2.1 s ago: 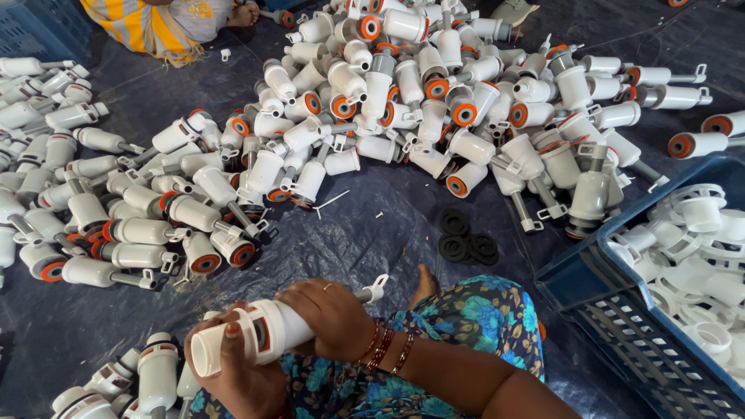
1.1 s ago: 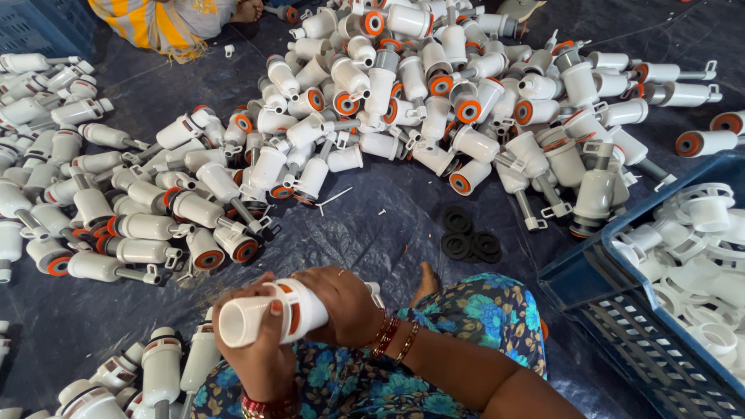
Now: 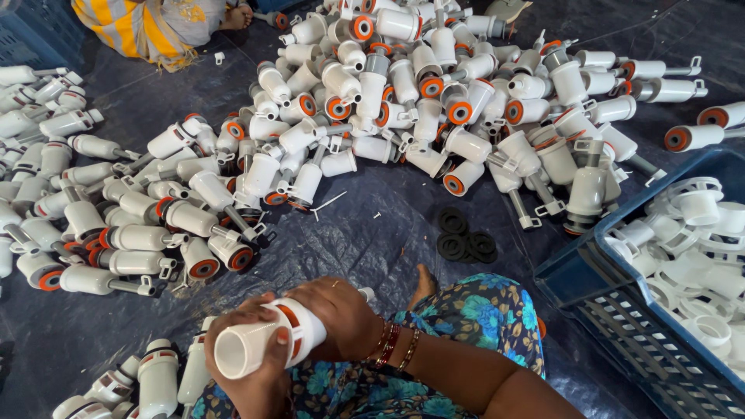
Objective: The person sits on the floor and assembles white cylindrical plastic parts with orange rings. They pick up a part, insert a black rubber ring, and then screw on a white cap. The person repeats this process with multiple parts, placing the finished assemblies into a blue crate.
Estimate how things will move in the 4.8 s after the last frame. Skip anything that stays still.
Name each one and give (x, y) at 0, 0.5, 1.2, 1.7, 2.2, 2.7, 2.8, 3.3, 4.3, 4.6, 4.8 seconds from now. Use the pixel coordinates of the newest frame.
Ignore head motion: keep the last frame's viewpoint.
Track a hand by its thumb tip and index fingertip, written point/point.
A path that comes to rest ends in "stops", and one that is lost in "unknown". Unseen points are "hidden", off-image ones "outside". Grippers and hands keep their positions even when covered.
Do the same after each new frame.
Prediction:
left hand: (284, 329)/(256, 318) (282, 329)/(252, 306) (300, 346)/(268, 334) (300, 359)/(270, 335) (278, 320)/(250, 312) (296, 349)/(261, 338) (298, 353)/(263, 344) (302, 353)/(276, 332) (271, 309)/(243, 300) (274, 311)/(241, 307) (278, 315)/(246, 309)
right hand: (293, 360)/(288, 297) (301, 360)/(286, 297) (287, 356)/(294, 304) (304, 378)/(286, 315) (280, 344)/(289, 292) (285, 351)/(294, 304) (286, 354)/(294, 306) (307, 373)/(287, 307) (286, 336)/(293, 283) stops

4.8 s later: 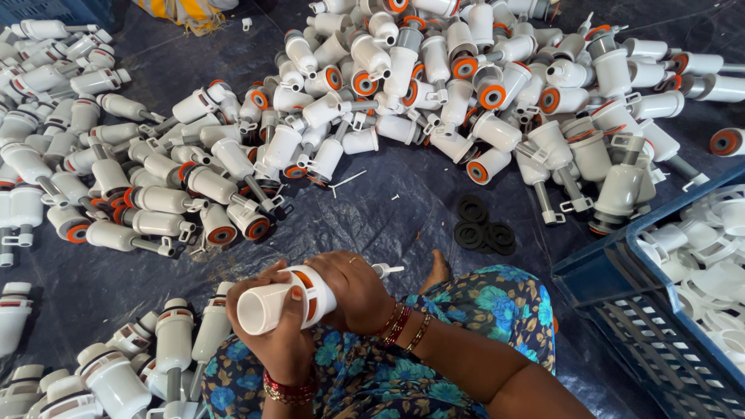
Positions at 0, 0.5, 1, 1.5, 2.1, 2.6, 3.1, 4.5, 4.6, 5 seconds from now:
left hand: (296, 289)/(265, 281) (309, 308)/(268, 303) (316, 314)/(272, 308) (306, 309)/(270, 307) (308, 310)/(271, 306) (309, 310)/(272, 304) (313, 315)/(277, 307) (255, 252)/(255, 248) (261, 251)/(259, 248) (311, 261)/(291, 258)
right hand: (302, 314)/(310, 262) (300, 322)/(308, 275) (304, 324)/(311, 278) (302, 325)/(310, 277) (302, 323)/(310, 279) (302, 322)/(311, 277) (303, 324)/(313, 279) (365, 253)/(368, 218) (385, 234)/(391, 206) (515, 190)/(526, 173)

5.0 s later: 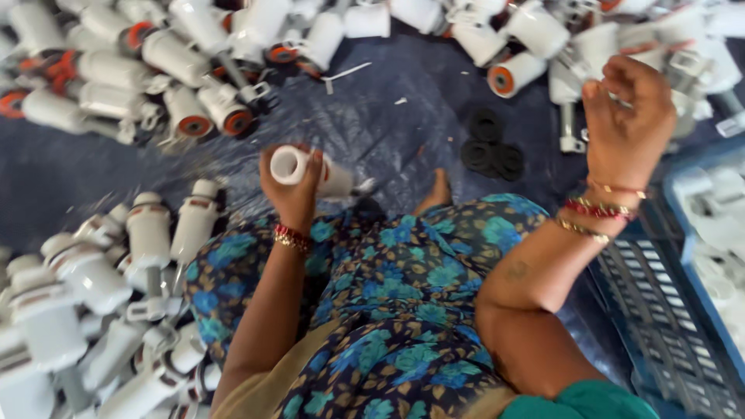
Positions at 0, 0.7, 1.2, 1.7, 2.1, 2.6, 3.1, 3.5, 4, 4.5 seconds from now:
black rubber ring: (485, 125) hidden hidden hidden hidden hidden (418, 130) (363, 165) (347, 157) (354, 160)
left hand: (314, 153)/(291, 147) (376, 177)/(357, 151) (380, 182)/(366, 153) (378, 179)/(360, 150) (378, 182)/(359, 154) (377, 182)/(360, 155) (371, 180)/(357, 152) (343, 183)/(354, 150) (338, 170)/(334, 142) (342, 170)/(339, 141)
right hand: (585, 91)/(608, 69) (476, 130)/(490, 120) (487, 124)/(499, 118) (472, 142)/(483, 127) (483, 129)/(495, 120) (503, 116)/(511, 112) (416, 127)/(412, 118) (370, 152)/(366, 144) (353, 171)/(347, 140) (353, 171)/(349, 135)

